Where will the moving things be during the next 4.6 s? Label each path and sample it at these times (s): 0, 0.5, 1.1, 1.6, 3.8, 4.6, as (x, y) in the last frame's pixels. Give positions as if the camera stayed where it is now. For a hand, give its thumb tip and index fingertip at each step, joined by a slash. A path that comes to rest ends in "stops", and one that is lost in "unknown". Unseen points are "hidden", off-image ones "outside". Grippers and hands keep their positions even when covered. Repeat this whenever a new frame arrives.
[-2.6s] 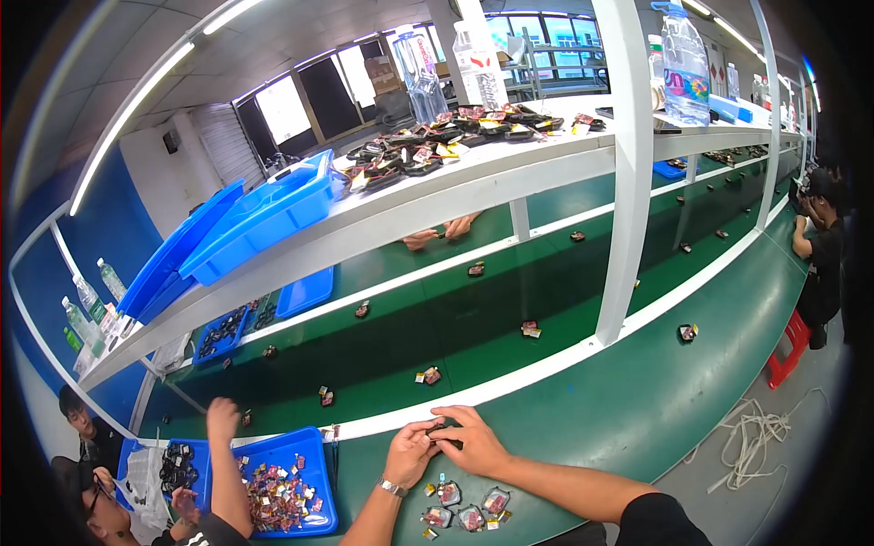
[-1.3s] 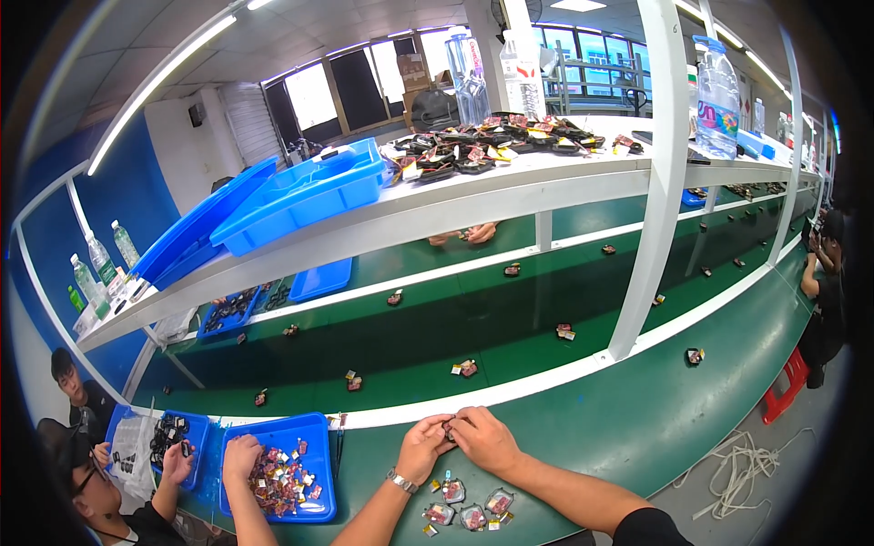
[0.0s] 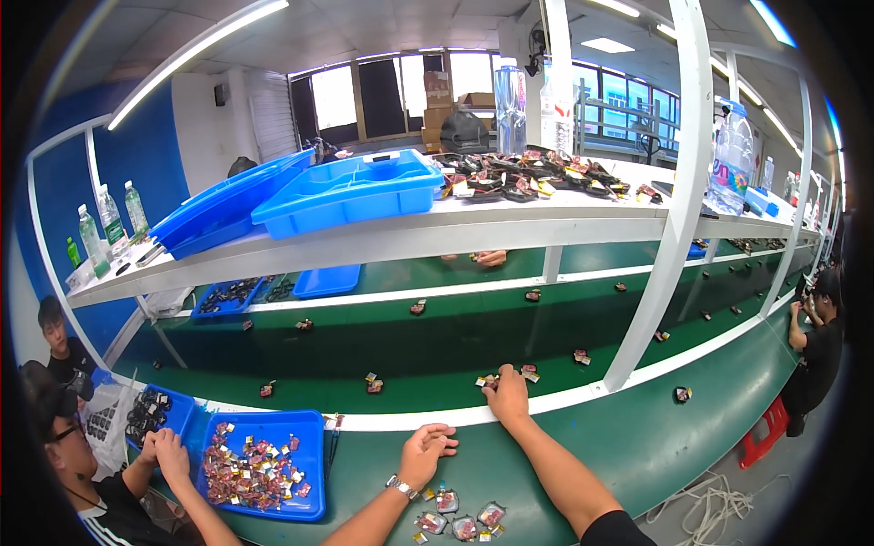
black casing with red circuit board: (490, 382) (460, 452) (468, 440) stops
left hand: (443, 439)/(446, 429) (445, 443)/(459, 447) (444, 445)/(452, 435) (446, 454)/(453, 437) (441, 442)/(445, 432) (440, 441)/(445, 432)
right hand: (485, 391)/(500, 374) (470, 459)/(458, 437) (463, 454)/(460, 449) (459, 460)/(458, 455) (455, 450)/(453, 442) (453, 448)/(451, 440)

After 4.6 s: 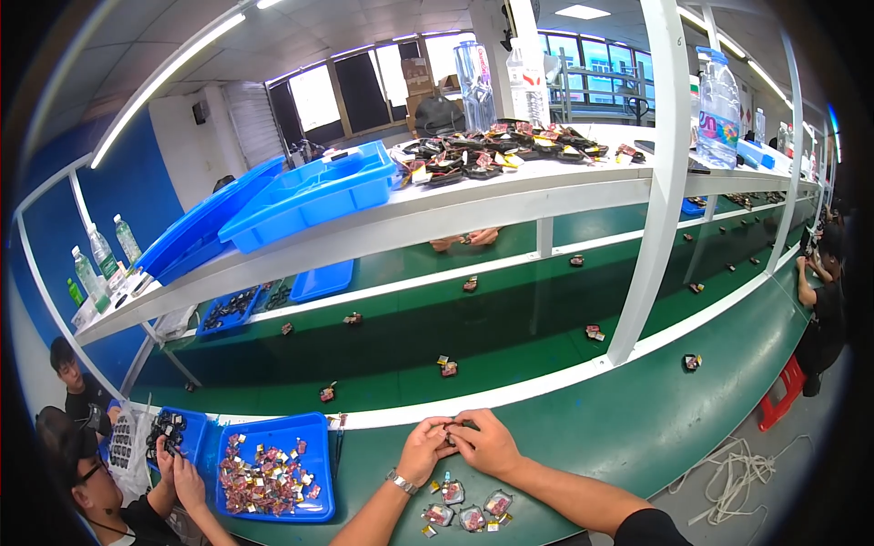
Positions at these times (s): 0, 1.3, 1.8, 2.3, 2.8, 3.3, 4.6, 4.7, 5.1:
black casing with red circuit board: (452, 431) (594, 331) stops
black casing with red circuit board: (448, 367) (465, 368) (456, 432) (454, 433) (456, 435) (456, 432) stops
right hand: (458, 438)/(454, 429) (463, 371)/(477, 352) (466, 439)/(454, 418) (462, 443)/(457, 437) (462, 446)/(459, 440) (457, 441)/(456, 434) (461, 432)/(455, 424) (461, 434)/(456, 427) (459, 439)/(454, 427)

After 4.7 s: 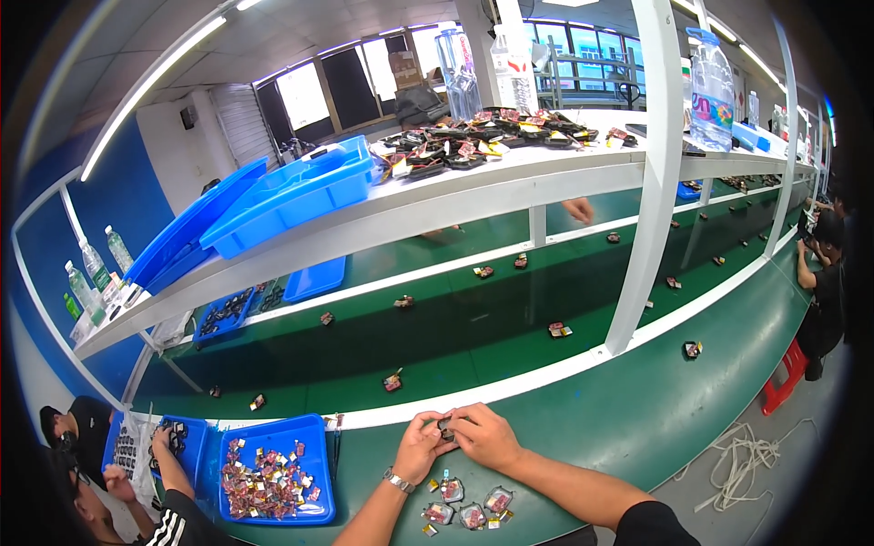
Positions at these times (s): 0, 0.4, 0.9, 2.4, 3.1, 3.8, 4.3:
black casing with red circuit board: (447, 429) (445, 428) (447, 428) (440, 424) (499, 357) stops
black casing with red circuit board: (392, 382) (392, 382) (392, 382) (392, 382) (418, 382) (418, 443) (421, 439)
left hand: (438, 428)/(440, 417) (440, 430)/(441, 418) (440, 429)/(441, 419) (441, 428)/(440, 412) (416, 412)/(419, 412) (435, 424)/(442, 412) (441, 427)/(449, 415)
right hand: (459, 431)/(452, 424) (456, 436)/(450, 424) (458, 435)/(452, 423) (448, 435)/(444, 416) (437, 382)/(448, 352) (450, 433)/(446, 421) (458, 435)/(457, 427)

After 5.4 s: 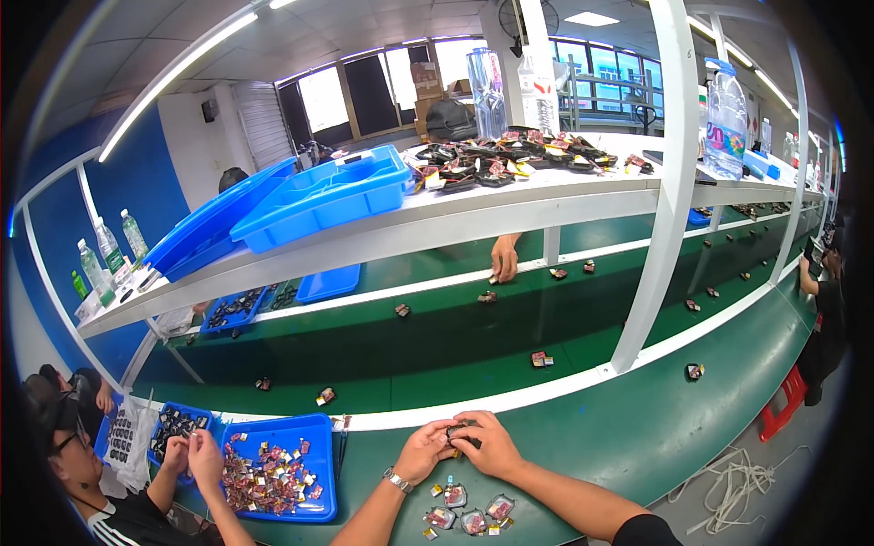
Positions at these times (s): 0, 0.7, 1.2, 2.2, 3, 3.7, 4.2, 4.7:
black casing with red circuit board: (455, 435) (454, 433) (450, 434) (450, 434) (451, 436) (452, 434) (463, 410) (508, 365)
left hand: (445, 435)/(455, 422) (445, 436)/(450, 423) (443, 434)/(449, 422) (446, 435)/(452, 424) (448, 438)/(451, 422) (448, 441)/(453, 423) (439, 425)/(437, 411) (395, 413)/(391, 412)
right hand: (456, 443)/(455, 436) (455, 443)/(450, 434) (457, 438)/(457, 429) (459, 439)/(459, 432) (461, 432)/(459, 427) (457, 437)/(459, 432) (463, 403)/(465, 398) (417, 401)/(421, 377)

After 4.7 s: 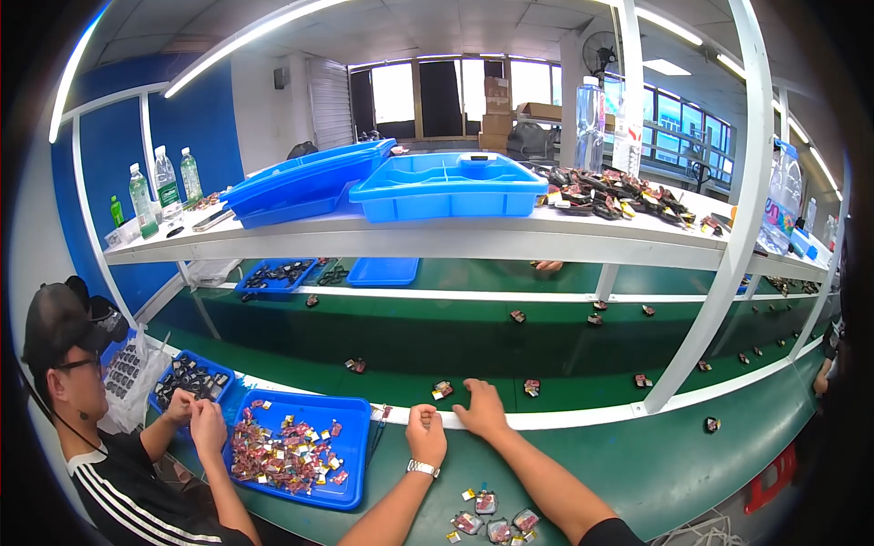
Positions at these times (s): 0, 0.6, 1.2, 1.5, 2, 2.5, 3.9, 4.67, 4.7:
black casing with red circuit board: (442, 390) (484, 439) (505, 451) (512, 441) (517, 441) (520, 447) (519, 439) stops
left hand: (435, 413)/(432, 411) (467, 428)/(471, 429) (478, 451)/(477, 444) (486, 451)/(492, 435) (489, 455)/(497, 435) (486, 453)/(496, 443) (483, 445)/(491, 437) stops
right hand: (457, 405)/(467, 383) (490, 443)/(485, 414) (487, 467)/(495, 438) (498, 452)/(500, 434) (500, 453)/(500, 446) (504, 461)/(501, 458) (497, 454)/(493, 447) stops

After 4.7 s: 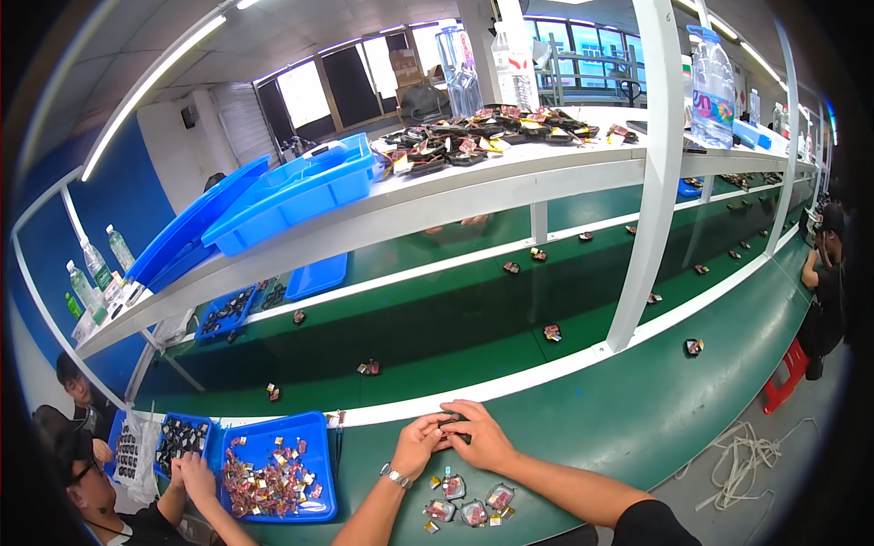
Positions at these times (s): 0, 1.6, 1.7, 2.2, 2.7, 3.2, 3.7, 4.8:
black casing with red circuit board: (452, 425) (448, 429) (448, 428) (447, 427) (451, 428) (448, 431) (487, 325) (502, 349)
black casing with red circuit board: (370, 367) (370, 367) (370, 367) (370, 367) (370, 367) (370, 367) (370, 367) (444, 433)
left hand: (441, 430)/(448, 418) (442, 428)/(448, 416) (442, 429)/(448, 417) (443, 427)/(448, 419) (445, 433)/(450, 419) (445, 433)/(450, 422) (422, 416)/(424, 407) (440, 425)/(451, 415)
right hand: (452, 436)/(445, 428) (455, 432)/(451, 424) (455, 431)/(452, 424) (453, 434)/(451, 425) (454, 429)/(454, 422) (453, 431)/(452, 425) (470, 346)/(479, 331) (466, 435)/(454, 426)

